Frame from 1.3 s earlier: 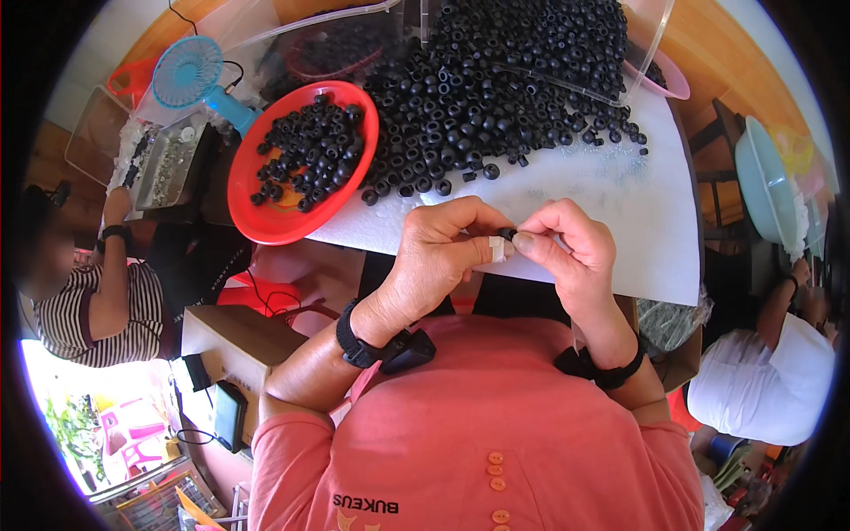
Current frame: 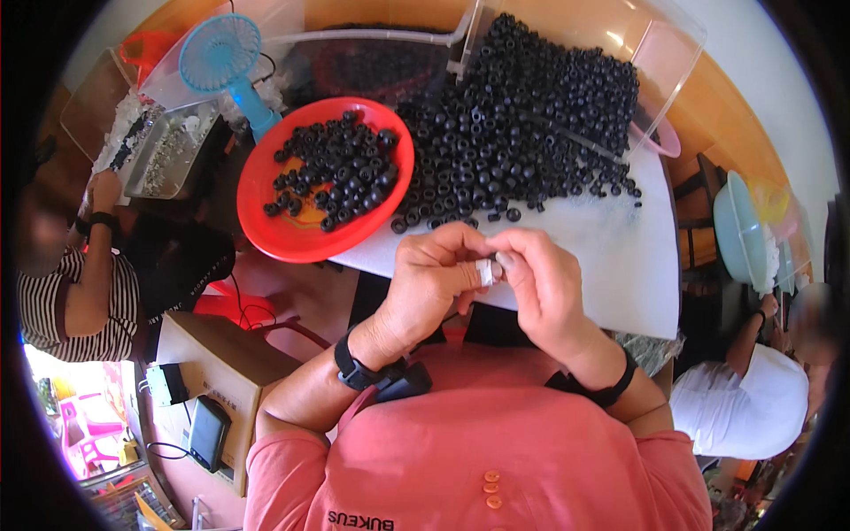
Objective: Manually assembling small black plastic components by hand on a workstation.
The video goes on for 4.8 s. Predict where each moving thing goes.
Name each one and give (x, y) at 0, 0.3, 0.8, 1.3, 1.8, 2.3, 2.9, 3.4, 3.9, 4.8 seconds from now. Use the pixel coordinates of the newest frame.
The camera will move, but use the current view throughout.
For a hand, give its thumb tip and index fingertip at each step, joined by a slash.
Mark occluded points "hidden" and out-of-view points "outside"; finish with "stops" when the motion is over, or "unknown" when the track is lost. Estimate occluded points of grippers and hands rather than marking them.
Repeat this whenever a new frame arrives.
round black plastic shell: (494, 259) (466, 252) (456, 241) (467, 252) (467, 253) (467, 249) (495, 250) (504, 250) (501, 249) (515, 268)
small black plastic ring insert: (493, 216) (493, 216) (493, 216) (496, 222) (519, 255) (506, 257) (512, 249) (519, 242) (512, 246) hidden
left hand: (494, 263)/(492, 255) (462, 250)/(465, 241) (450, 237)/(455, 230) (460, 255)/(462, 241) (463, 254)/(463, 243) (465, 252)/(466, 240) (491, 252)/(497, 239) (497, 250)/(505, 239) (499, 251)/(499, 242) (510, 267)/(509, 257)
right hand: (508, 255)/(499, 244) (581, 212)/(582, 208) (507, 221)/(501, 216) (509, 222)/(507, 219) (534, 257)/(532, 254) (516, 259)/(514, 252) (526, 263)/(530, 261) (522, 242)/(525, 240) (516, 245)/(514, 244) (538, 268)/(539, 262)

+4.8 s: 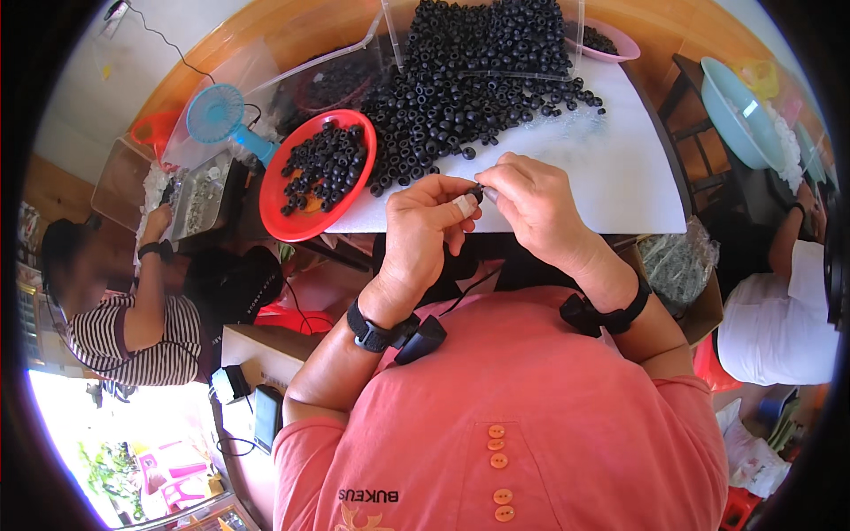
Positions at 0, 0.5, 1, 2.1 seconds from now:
left hand: (472, 195)/(473, 189) (470, 197)/(470, 187) (472, 183)/(476, 179) (481, 203)/(484, 205)
right hand: (496, 187)/(488, 180) (488, 194)/(489, 189) (477, 205)/(484, 184) (484, 211)/(495, 198)

